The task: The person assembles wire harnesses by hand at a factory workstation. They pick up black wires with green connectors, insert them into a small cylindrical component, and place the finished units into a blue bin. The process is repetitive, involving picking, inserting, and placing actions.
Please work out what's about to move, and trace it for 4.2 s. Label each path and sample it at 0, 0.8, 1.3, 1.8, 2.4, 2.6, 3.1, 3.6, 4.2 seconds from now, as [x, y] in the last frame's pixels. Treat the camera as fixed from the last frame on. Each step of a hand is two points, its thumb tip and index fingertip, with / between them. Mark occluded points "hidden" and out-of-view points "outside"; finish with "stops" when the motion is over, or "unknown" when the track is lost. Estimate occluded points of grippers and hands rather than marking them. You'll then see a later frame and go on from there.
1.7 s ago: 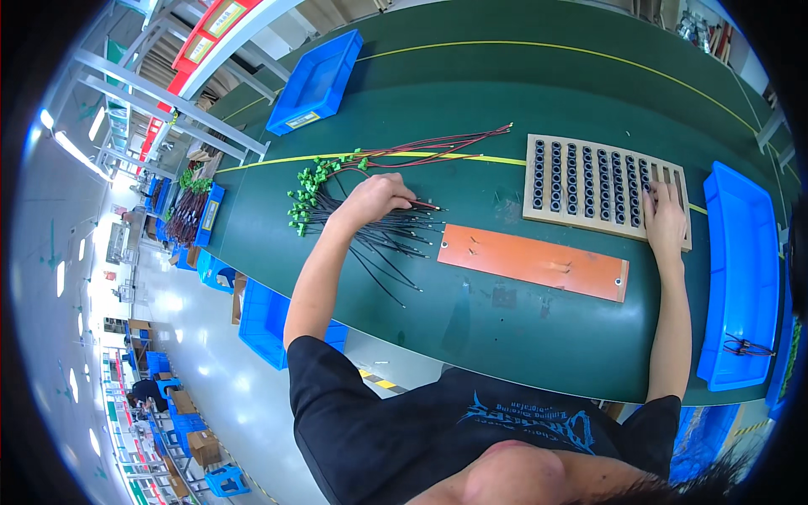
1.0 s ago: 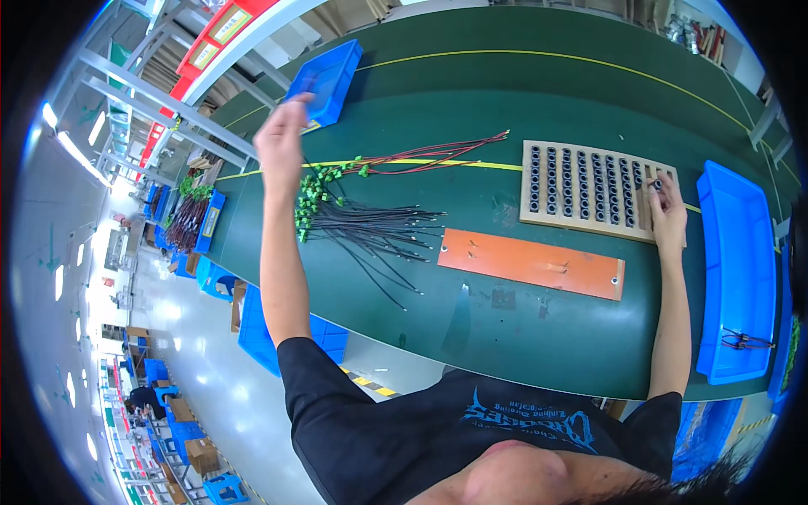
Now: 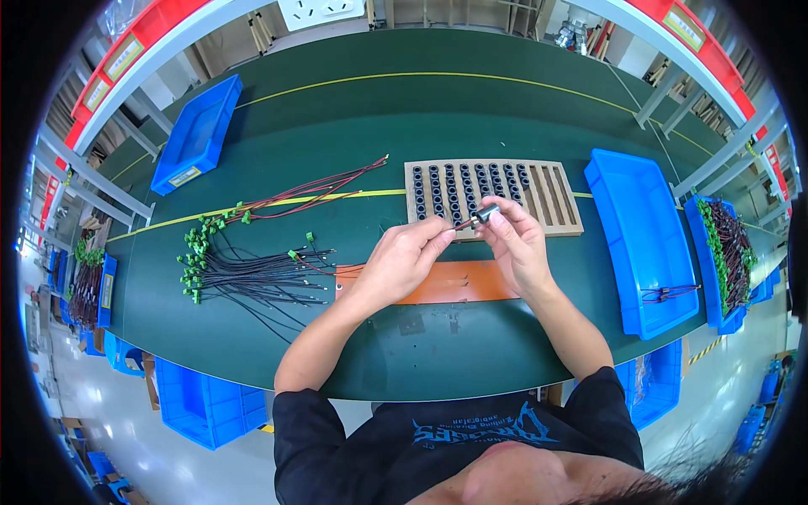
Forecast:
red and black wire pair with green connectors: [379, 256] [443, 228] [458, 231] [441, 258] [448, 260] [441, 262] [441, 260] [439, 265] [434, 263]
black cylindrical ferrite core: [485, 215] [524, 196] [503, 213] [418, 267] [421, 270] [419, 271] [417, 270] [415, 275] [412, 276]
left hand: [449, 236]/[447, 236] [434, 241]/[432, 225] [414, 256]/[413, 252] [352, 285]/[356, 271] [359, 282]/[361, 272] [362, 281]/[363, 272] [359, 296]/[357, 285] [354, 284]/[359, 277] [351, 277]/[355, 266]
right hand: [496, 218]/[485, 201] [528, 199]/[520, 187] [504, 217]/[489, 209] [419, 270]/[408, 260] [421, 273]/[411, 262] [419, 272]/[410, 263] [417, 271]/[407, 263] [415, 278]/[406, 270] [412, 279]/[405, 271]

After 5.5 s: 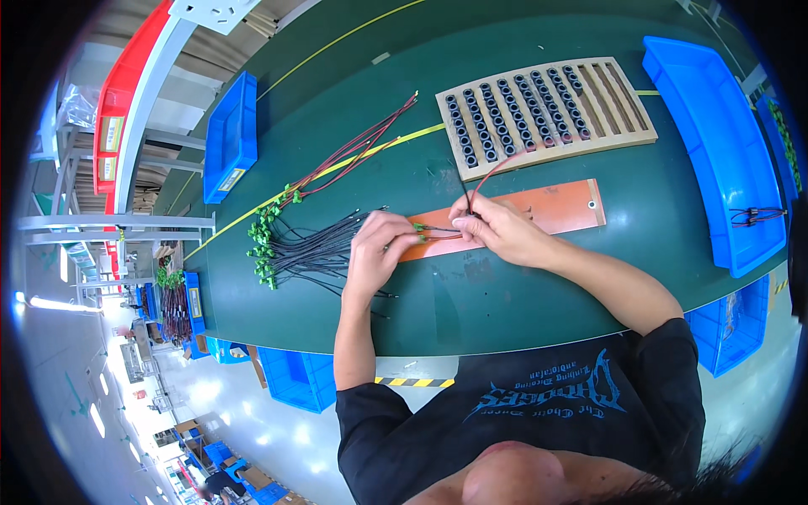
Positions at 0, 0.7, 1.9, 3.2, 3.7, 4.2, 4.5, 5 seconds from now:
red and black wire pair with green connectors: [472, 199] [451, 198] [502, 200] [504, 204] [504, 202] [507, 205] [512, 212] [508, 214]
black cylindrical ferrite core: [467, 220] [465, 219] [527, 200] [530, 201] [528, 200] [530, 201] [528, 199] [524, 204]
left hand: [413, 237]/[408, 230] [385, 183]/[387, 167] [486, 196]/[487, 186] [489, 202]/[483, 198] [487, 203]/[482, 197] [491, 207]/[489, 203] [504, 219]/[504, 216] [506, 217]/[508, 216]
right hand: [460, 221]/[457, 219] [458, 224]/[465, 223] [529, 204]/[525, 194] [532, 203]/[528, 193] [530, 203]/[527, 193] [533, 200]/[536, 193] [534, 201]/[542, 194] [531, 210]/[536, 201]

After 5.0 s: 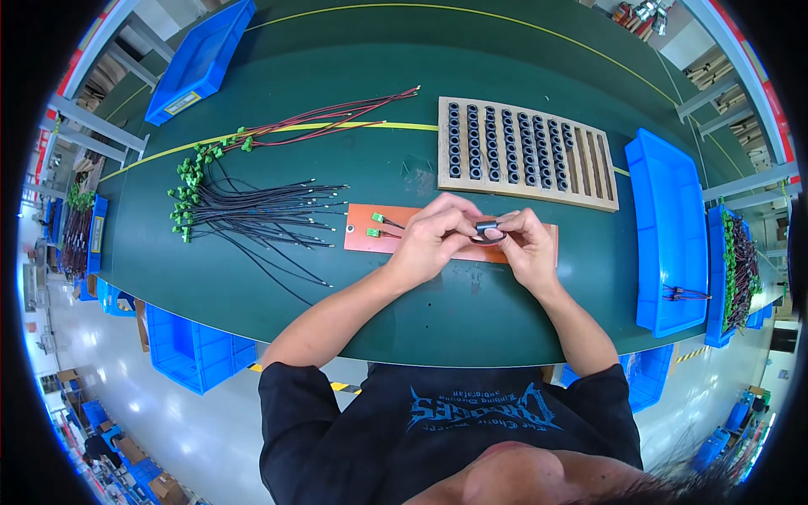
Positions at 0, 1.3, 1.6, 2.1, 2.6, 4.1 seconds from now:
black cylindrical ferrite core: [487, 227] [501, 230] [498, 231] [496, 234] [480, 238] [475, 244]
left hand: [468, 234]/[470, 234] [496, 234]/[501, 233] [491, 233]/[496, 230] [492, 230]/[496, 231] [460, 239]/[472, 222] [463, 241]/[470, 237]
right hand: [490, 235]/[499, 228] [521, 228]/[517, 222] [519, 224]/[509, 223] [521, 222]/[504, 228] [506, 234]/[505, 240] [511, 232]/[518, 238]

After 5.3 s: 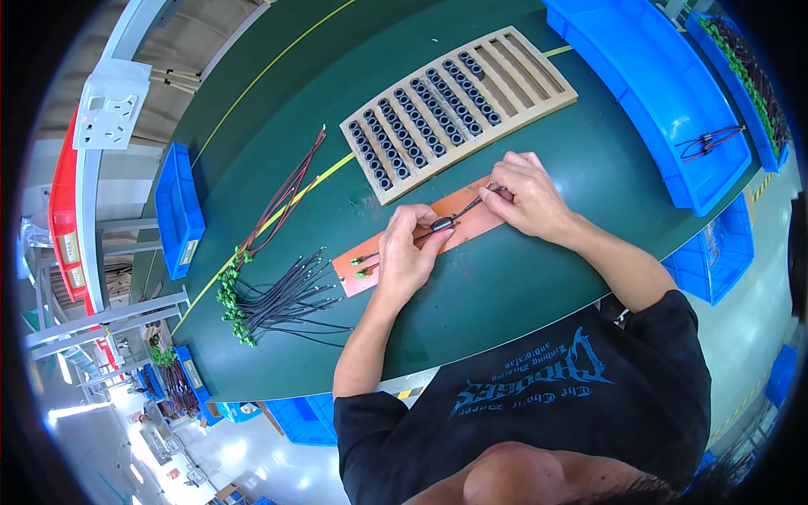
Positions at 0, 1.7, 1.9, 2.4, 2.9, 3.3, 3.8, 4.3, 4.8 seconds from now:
red and black wire pair with green connectors: [429, 231] [432, 240] [433, 237] [432, 224] [441, 189] [462, 195] [466, 201] [455, 191] [459, 202]
black cylindrical ferrite core: [442, 225] [443, 236] [446, 232] [438, 221] [443, 195] [466, 205] [469, 211] [455, 193] [462, 208]
left hand: [446, 231]/[428, 216] [483, 211]/[483, 213] [481, 204]/[482, 203] [437, 227]/[443, 210] [445, 204]/[458, 181] [462, 212]/[481, 192] [458, 210]/[483, 204] [440, 187]/[466, 186] [466, 217]/[472, 189]
right hand: [487, 195]/[500, 196] [492, 206]/[504, 202] [491, 196]/[501, 196] [481, 182]/[480, 181] [422, 103]/[428, 118] [431, 114]/[416, 132] [437, 121]/[420, 135] [440, 109]/[438, 140] [428, 116]/[416, 135]

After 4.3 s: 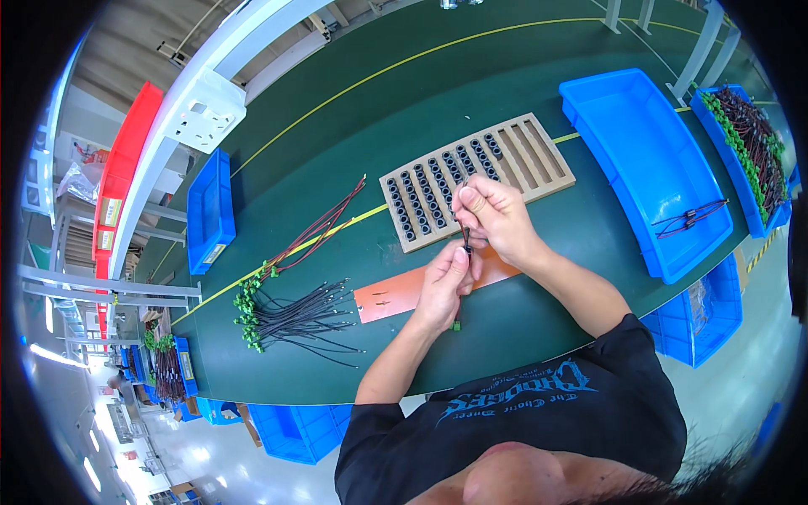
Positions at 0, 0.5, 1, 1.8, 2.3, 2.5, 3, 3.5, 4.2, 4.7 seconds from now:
red and black wire pair with green connectors: [466, 250] [468, 259] [461, 261] [643, 195] [691, 217] [682, 221] stops
black cylindrical ferrite core: [466, 251] [469, 264] [462, 264] [642, 194] [694, 215] [686, 218] stops
red and black wire pair with green connectors: hidden hidden hidden hidden hidden hidden [288, 266] [286, 309] [228, 301] [204, 289]
left hand: [455, 245]/[475, 247] [471, 271]/[479, 250] [461, 268]/[474, 254] [454, 299]/[429, 261] [330, 253]/[333, 241] [337, 237]/[339, 227] [287, 282]/[288, 276] [307, 301]/[307, 291] [199, 295]/[200, 289] [159, 285]/[158, 277]
right hand: [465, 187]/[460, 210] [455, 192]/[444, 204] [454, 207]/[439, 219] [662, 176]/[633, 180] [718, 194]/[717, 196] [708, 191]/[711, 185] [506, 151]/[507, 139] stops

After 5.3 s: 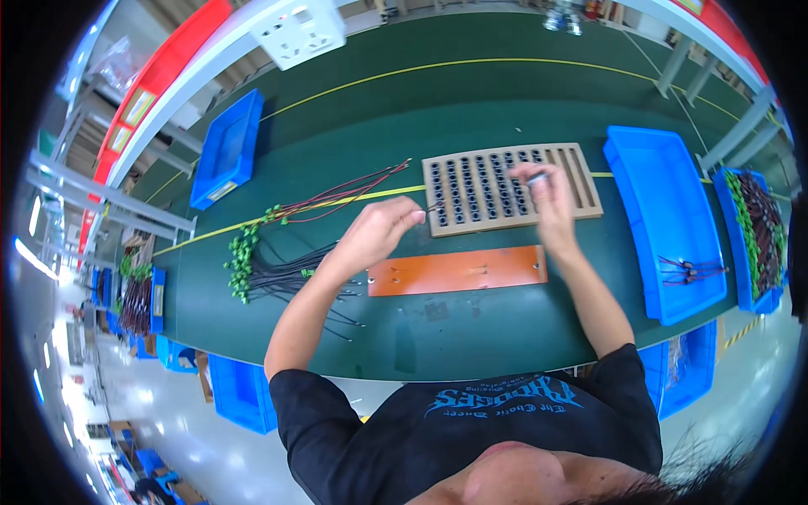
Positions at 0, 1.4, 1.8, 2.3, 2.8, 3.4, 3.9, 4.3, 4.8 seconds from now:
red and black wire pair with green connectors: [366, 242] [396, 251] [401, 254] [448, 231] [475, 246] [470, 255] [473, 257] [469, 263] [467, 264]
black cylindrical ferrite core: [537, 178] [475, 204] [453, 229] [490, 201] [447, 255] [438, 259] [444, 258] [441, 264] [442, 265]
left hand: [419, 215]/[416, 216] [455, 220]/[455, 211] [451, 243]/[441, 172] [428, 249]/[429, 257] [420, 283]/[423, 276] [392, 284]/[391, 266] [384, 278]/[378, 261] [381, 280]/[373, 259] [393, 279]/[388, 260]
right hand: [537, 178]/[528, 174] [476, 211]/[472, 180] [457, 230]/[446, 207] [501, 195]/[480, 186] [460, 251]/[444, 250] [451, 259]/[437, 258] [453, 259]/[440, 257] [453, 264]/[436, 264] [448, 266]/[435, 266]

